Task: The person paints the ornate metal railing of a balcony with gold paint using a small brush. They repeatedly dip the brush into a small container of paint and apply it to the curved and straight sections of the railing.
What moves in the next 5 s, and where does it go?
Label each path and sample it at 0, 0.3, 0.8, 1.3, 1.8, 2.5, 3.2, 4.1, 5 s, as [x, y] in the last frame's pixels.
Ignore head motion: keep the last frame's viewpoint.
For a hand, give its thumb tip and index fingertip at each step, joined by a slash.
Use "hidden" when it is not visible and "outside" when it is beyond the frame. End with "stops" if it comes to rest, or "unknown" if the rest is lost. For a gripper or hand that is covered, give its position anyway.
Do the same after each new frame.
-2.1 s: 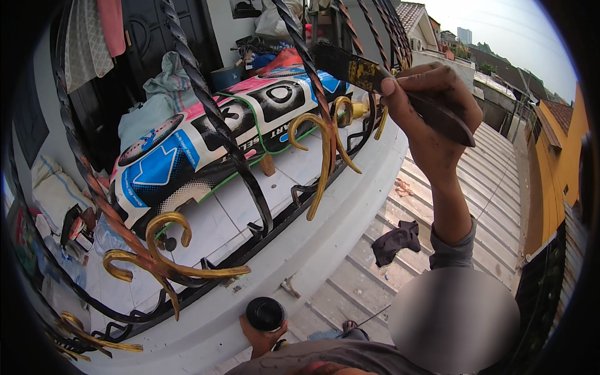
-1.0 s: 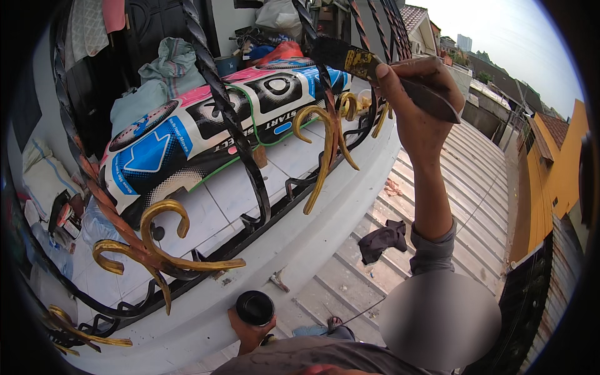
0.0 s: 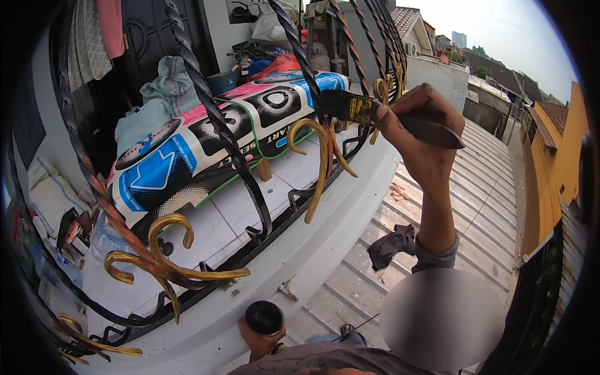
paintbrush with yellow ferrule: [382, 114] [389, 113] [375, 136] [375, 146] [375, 165] [373, 189] [357, 212] [346, 214] [338, 211]
right hand: [373, 114]/[389, 113] [376, 117]/[394, 118] [368, 139]/[384, 142] [369, 143]/[384, 143] [370, 170]/[385, 175] [367, 190]/[381, 194] [357, 214]/[368, 218] [342, 213]/[354, 215] [339, 216]/[347, 218]

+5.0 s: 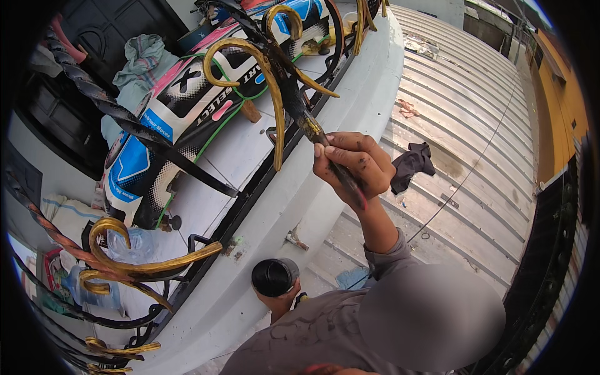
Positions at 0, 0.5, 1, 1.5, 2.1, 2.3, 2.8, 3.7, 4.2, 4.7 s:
paintbrush with yellow ferrule: [322, 145] [328, 144] [313, 155] [317, 156] [288, 179] [316, 150] [305, 151] [316, 147] [310, 155] [298, 170]
small can of black paint: [275, 277] [271, 278] [264, 277] [271, 279] [266, 280] [266, 280] [267, 282] [268, 280] [268, 282] [261, 290]
left hand: [299, 283]/[256, 271] [297, 284]/[256, 271] [287, 280]/[261, 271] [296, 284]/[257, 271] [292, 284]/[250, 275] [292, 285]/[251, 274] [292, 285]/[255, 273] [293, 286]/[255, 272] [291, 285]/[252, 274] [287, 291]/[254, 284]
right hand: [326, 151]/[335, 154] [332, 139]/[339, 143] [318, 153]/[326, 156] [314, 157]/[324, 158] [295, 180]/[304, 180] [309, 155]/[315, 157] [309, 147]/[313, 151] [312, 149]/[319, 152] [302, 164]/[307, 164] [299, 170]/[305, 169]

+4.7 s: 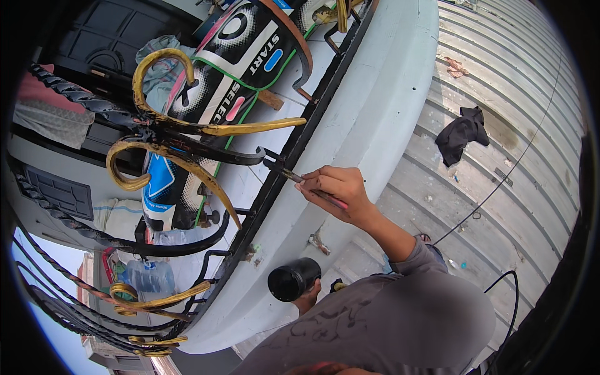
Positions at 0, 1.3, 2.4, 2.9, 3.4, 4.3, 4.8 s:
paintbrush with yellow ferrule: [304, 183] [312, 163] [300, 198] [335, 226] [283, 279] [298, 272] [302, 275]
small can of black paint: [293, 280] [292, 283] [306, 266] [299, 267] [302, 268] [307, 263] [312, 262]
left hand: [318, 282]/[288, 274] [318, 283]/[296, 276] [329, 271]/[286, 263] [322, 273]/[282, 261] [327, 273]/[288, 262] [331, 272]/[296, 259] [334, 271]/[300, 261]
right hand: [306, 181]/[312, 181] [324, 152]/[331, 152] [298, 199]/[316, 215] [331, 223]/[342, 224] [271, 287]/[287, 279] [292, 276]/[296, 266] [305, 276]/[307, 265]

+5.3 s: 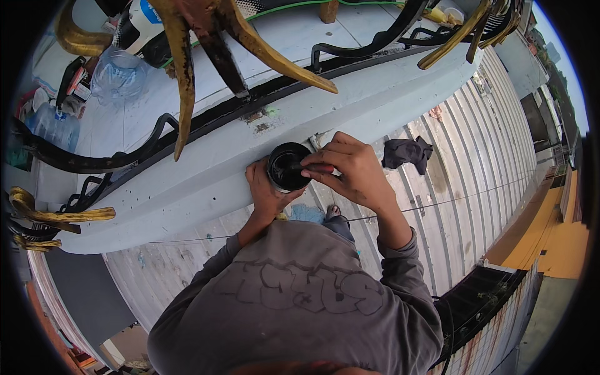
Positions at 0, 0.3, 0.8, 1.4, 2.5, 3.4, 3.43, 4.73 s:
paintbrush with yellow ferrule: [311, 167] [300, 168] [302, 167] [337, 150] [333, 155] [329, 151] [330, 148] [344, 149]
right hand: [312, 175]/[310, 165] [301, 175]/[299, 167] [308, 174]/[307, 164] [345, 140]/[350, 145] [340, 154]/[338, 151] [341, 151]/[343, 150] [342, 150]/[343, 149] [348, 152]/[346, 154]

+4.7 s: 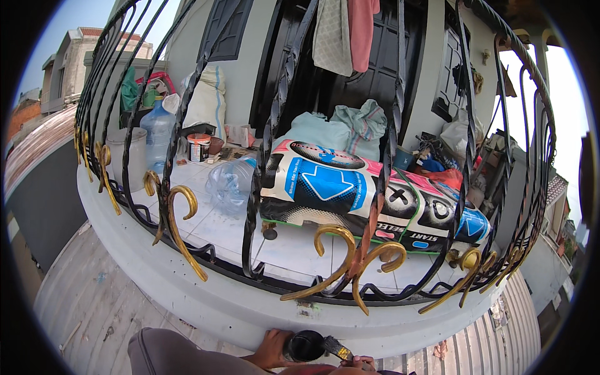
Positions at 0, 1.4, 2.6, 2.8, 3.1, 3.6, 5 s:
paintbrush with yellow ferrule: [345, 354] hidden hidden hidden [502, 52] hidden hidden
right hand: [347, 357]/[344, 358] [499, 41]/[503, 30] [507, 29]/[509, 29] [505, 30]/[507, 31] [501, 34]/[504, 35] [529, 25]/[533, 22] [528, 48]/[527, 49]

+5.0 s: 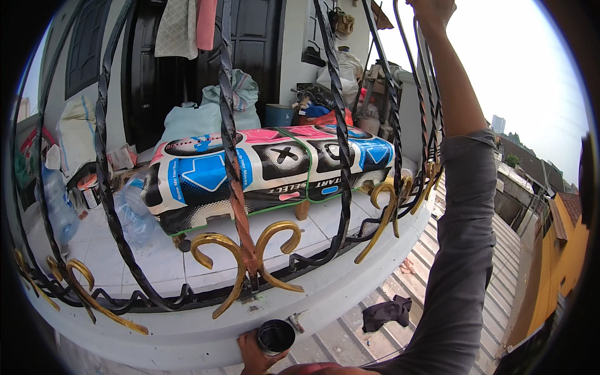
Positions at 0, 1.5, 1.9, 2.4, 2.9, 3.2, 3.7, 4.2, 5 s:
paintbrush with yellow ferrule: hidden hidden [425, 88] [476, 185] [305, 338] [286, 335] [290, 327] [305, 326] [294, 327]
right hand: outside outside [427, 81]/[430, 80] [485, 194]/[483, 191] [304, 340]/[310, 333] [286, 342]/[288, 335] [287, 331]/[293, 324] [313, 319]/[316, 315] [297, 333]/[298, 321]

